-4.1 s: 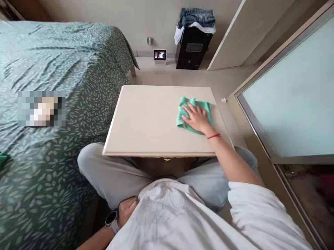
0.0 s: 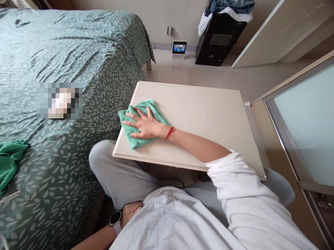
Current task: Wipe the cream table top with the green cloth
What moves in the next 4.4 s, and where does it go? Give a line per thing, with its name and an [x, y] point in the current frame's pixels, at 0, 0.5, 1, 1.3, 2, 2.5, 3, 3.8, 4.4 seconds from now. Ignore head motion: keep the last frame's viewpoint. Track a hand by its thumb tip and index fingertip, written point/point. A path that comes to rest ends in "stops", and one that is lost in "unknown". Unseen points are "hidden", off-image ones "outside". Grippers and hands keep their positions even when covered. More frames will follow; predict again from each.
mint green cleaning cloth: [142, 123] [203, 97] [213, 115] [151, 120] [197, 95] [213, 122] [136, 135] [233, 144] [130, 140]
right hand: [131, 134]/[122, 123] [190, 96]/[192, 87] [198, 111]/[203, 102] [135, 124]/[138, 110] [184, 94]/[188, 86] [197, 117]/[202, 109] [126, 148]/[116, 136] [216, 135]/[221, 125] [110, 154]/[112, 134]

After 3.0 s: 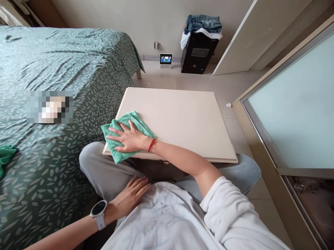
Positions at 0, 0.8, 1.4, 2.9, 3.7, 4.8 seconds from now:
mint green cleaning cloth: [127, 135] [212, 137] [121, 140] [209, 98] [137, 96] [133, 101]
right hand: [117, 147]/[107, 137] [198, 130]/[202, 122] [102, 154]/[103, 136] [201, 94]/[205, 89] [124, 99]/[125, 94] [120, 105]/[121, 100]

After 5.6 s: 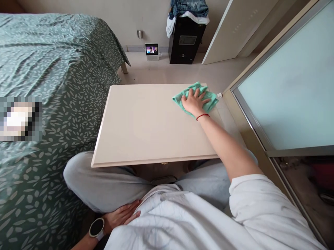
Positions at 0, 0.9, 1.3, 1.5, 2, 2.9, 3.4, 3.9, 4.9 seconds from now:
mint green cleaning cloth: [195, 99] [128, 116] [195, 96] [204, 106] [167, 106] [172, 109] [201, 115] [126, 131] [216, 128]
left hand: [132, 215]/[138, 211] [131, 215]/[138, 211] [129, 216]/[129, 219] [130, 215]/[133, 214] [127, 207]/[138, 196] [134, 208]/[141, 195] [131, 208]/[140, 197] [130, 208]/[139, 198] [130, 211]/[141, 199]
right hand: [183, 96]/[189, 90] [120, 128]/[109, 118] [182, 94]/[184, 88] [192, 102]/[195, 97] [149, 108]/[153, 95] [159, 113]/[157, 101] [185, 110]/[191, 101] [108, 147]/[108, 125] [205, 122]/[209, 112]

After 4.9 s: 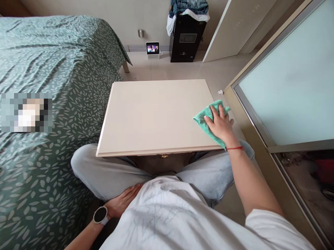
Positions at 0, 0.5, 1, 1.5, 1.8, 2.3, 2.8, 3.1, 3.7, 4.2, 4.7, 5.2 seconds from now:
mint green cleaning cloth: [213, 122] [153, 130] [126, 142] [215, 139] [211, 117] [184, 89] [127, 90] [121, 99] [118, 134] [166, 88] [199, 100] [128, 104]
left hand: [132, 201]/[142, 191] [132, 201]/[142, 191] [131, 201]/[140, 192] [132, 204]/[141, 191] [132, 205]/[140, 193] [134, 207]/[141, 195] [134, 207]/[141, 198] [135, 207]/[141, 198] [135, 208]/[141, 198] [134, 206]/[142, 196] stops
right hand: [202, 117]/[207, 107] [135, 134]/[142, 118] [112, 156]/[106, 138] [200, 139]/[201, 125] [204, 109]/[209, 101] [170, 83]/[176, 80] [115, 94]/[115, 83] [109, 107]/[106, 103] [115, 142]/[101, 144] [155, 88]/[155, 80] [183, 94]/[188, 88] [114, 108]/[115, 97]

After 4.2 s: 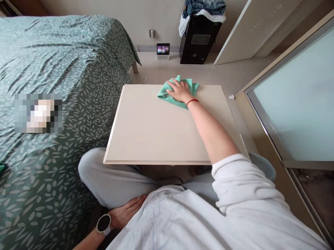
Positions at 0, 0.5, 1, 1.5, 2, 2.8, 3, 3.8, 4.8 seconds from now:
mint green cleaning cloth: [178, 92] [212, 106] [138, 106] [162, 109] [222, 119] [126, 138] [162, 128] [173, 142] [217, 132]
right hand: [166, 91]/[166, 82] [196, 99]/[201, 92] [124, 110]/[125, 99] [152, 116]/[146, 106] [210, 112]/[213, 104] [116, 148]/[107, 138] [150, 135]/[144, 123] [155, 144]/[160, 128] [201, 127]/[202, 116]

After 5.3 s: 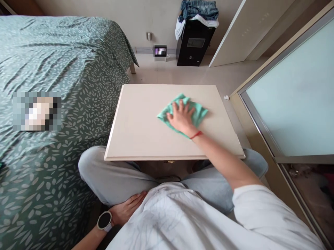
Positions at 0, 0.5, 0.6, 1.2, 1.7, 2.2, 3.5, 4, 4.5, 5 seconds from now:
mint green cleaning cloth: [182, 115] [122, 122] [132, 114] [215, 106] [142, 108] [153, 92] [126, 126] [207, 105] [181, 112] [135, 124]
right hand: [167, 114]/[172, 104] [106, 128]/[105, 118] [120, 119]/[117, 108] [208, 99]/[214, 95] [131, 113]/[130, 100] [143, 93]/[143, 85] [117, 135]/[107, 124] [196, 104]/[196, 95] [168, 112]/[172, 102] [126, 131]/[119, 119]

